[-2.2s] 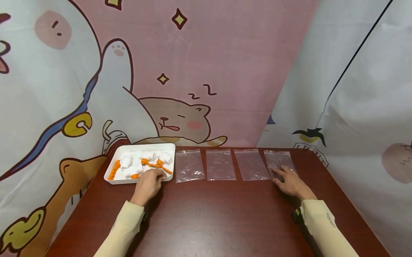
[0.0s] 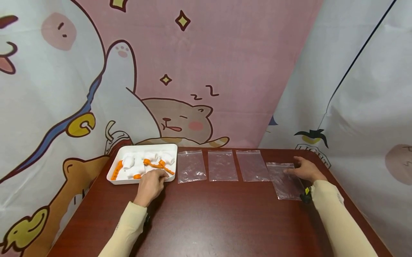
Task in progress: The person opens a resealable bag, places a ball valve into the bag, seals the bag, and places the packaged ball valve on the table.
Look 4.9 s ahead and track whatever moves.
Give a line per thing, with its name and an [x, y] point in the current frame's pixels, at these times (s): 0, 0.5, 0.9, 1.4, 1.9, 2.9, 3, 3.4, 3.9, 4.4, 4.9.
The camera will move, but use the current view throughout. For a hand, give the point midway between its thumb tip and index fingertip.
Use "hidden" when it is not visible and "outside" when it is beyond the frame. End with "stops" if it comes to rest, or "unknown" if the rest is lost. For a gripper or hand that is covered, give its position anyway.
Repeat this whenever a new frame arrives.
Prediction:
clear resealable plastic bag: [286, 181] [285, 181] [285, 185] [282, 185] [281, 183] [266, 170] [263, 170] [250, 168] [238, 168] [224, 171] [217, 176]
left hand: [171, 178] [170, 178] [171, 178] [170, 179] [170, 179] [170, 179] [170, 179] [171, 179] [181, 175] [199, 166] [212, 160]
right hand: [295, 165] [294, 168] [295, 174] [297, 171] [298, 167] [284, 157] [281, 156] [269, 156] [256, 156] [240, 160] [232, 165]

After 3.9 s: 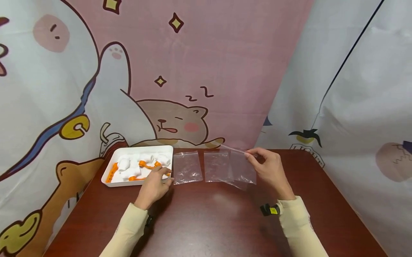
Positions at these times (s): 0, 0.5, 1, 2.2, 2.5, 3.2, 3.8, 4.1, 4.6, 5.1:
clear resealable plastic bag: [232, 168] [219, 171] [212, 176] [212, 170] [209, 172] [216, 174] [212, 177] [215, 172] [216, 172] [214, 176]
left hand: [176, 176] [194, 167] [206, 161] [207, 159] [214, 165] [220, 171] [217, 172] stops
right hand: [251, 155] [235, 160] [226, 165] [223, 162] [224, 162] [221, 171] [216, 179] [217, 175] stops

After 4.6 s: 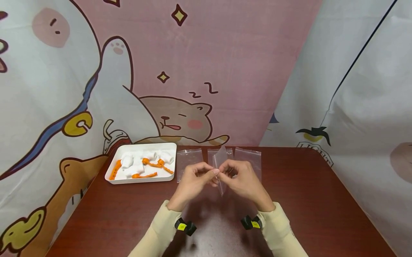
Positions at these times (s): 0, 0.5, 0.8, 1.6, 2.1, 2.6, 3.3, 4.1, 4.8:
clear resealable plastic bag: [220, 171] [218, 176] [217, 176] [218, 172] [217, 175] [218, 178] [221, 182] [230, 181] [232, 180]
left hand: [223, 172] [221, 173] [221, 175] [211, 172] [214, 173] [215, 175] [214, 176] [202, 167] [175, 150]
right hand: [222, 175] [223, 175] [223, 176] [236, 166] [229, 170] [231, 167] [234, 169] [236, 163] [238, 161]

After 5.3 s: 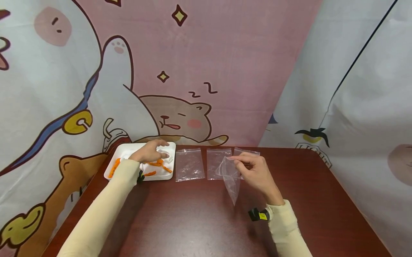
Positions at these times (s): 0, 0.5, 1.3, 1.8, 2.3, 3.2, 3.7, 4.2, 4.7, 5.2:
white ball valve with orange handle: [164, 160] [167, 159] [167, 159] [163, 155] [164, 151] [175, 146] [187, 149] [200, 154] [214, 161] [222, 165]
left hand: [173, 151] [173, 161] [171, 158] [170, 153] [170, 149] [182, 143] [192, 146] [204, 150] [218, 158] [224, 162]

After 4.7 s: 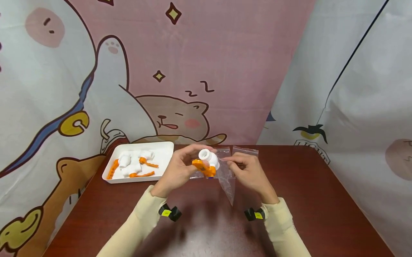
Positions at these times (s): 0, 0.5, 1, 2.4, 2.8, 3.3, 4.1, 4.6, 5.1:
clear resealable plastic bag: [227, 179] [226, 181] [224, 181] [220, 178] [220, 181] [217, 174] [217, 181] [226, 176] [225, 174]
white ball valve with orange handle: [207, 162] [214, 166] [215, 166] [219, 176] [220, 181] [215, 179] [221, 186] [230, 183] [221, 180]
left hand: [215, 158] [221, 161] [220, 160] [221, 164] [221, 161] [216, 157] [206, 158] [212, 170] [212, 162]
right hand: [230, 162] [227, 163] [226, 164] [226, 162] [227, 163] [228, 165] [233, 170] [240, 164] [242, 163]

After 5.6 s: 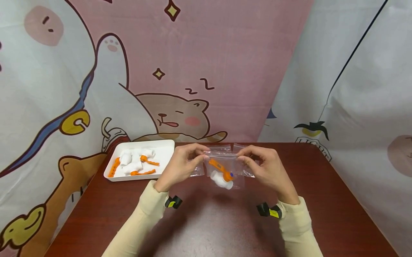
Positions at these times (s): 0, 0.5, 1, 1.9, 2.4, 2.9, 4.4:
clear resealable plastic bag: [224, 171] [222, 171] [221, 172] [218, 177] [217, 178] [216, 178] [214, 176]
white ball valve with orange handle: [222, 176] [219, 175] [216, 177] [217, 182] [216, 183] [215, 184] [209, 181]
left hand: [214, 155] [213, 157] [218, 159] [224, 163] [222, 165] [219, 164] unknown
right hand: [243, 160] [244, 159] [243, 157] [226, 168] [224, 169] [226, 168] [231, 167]

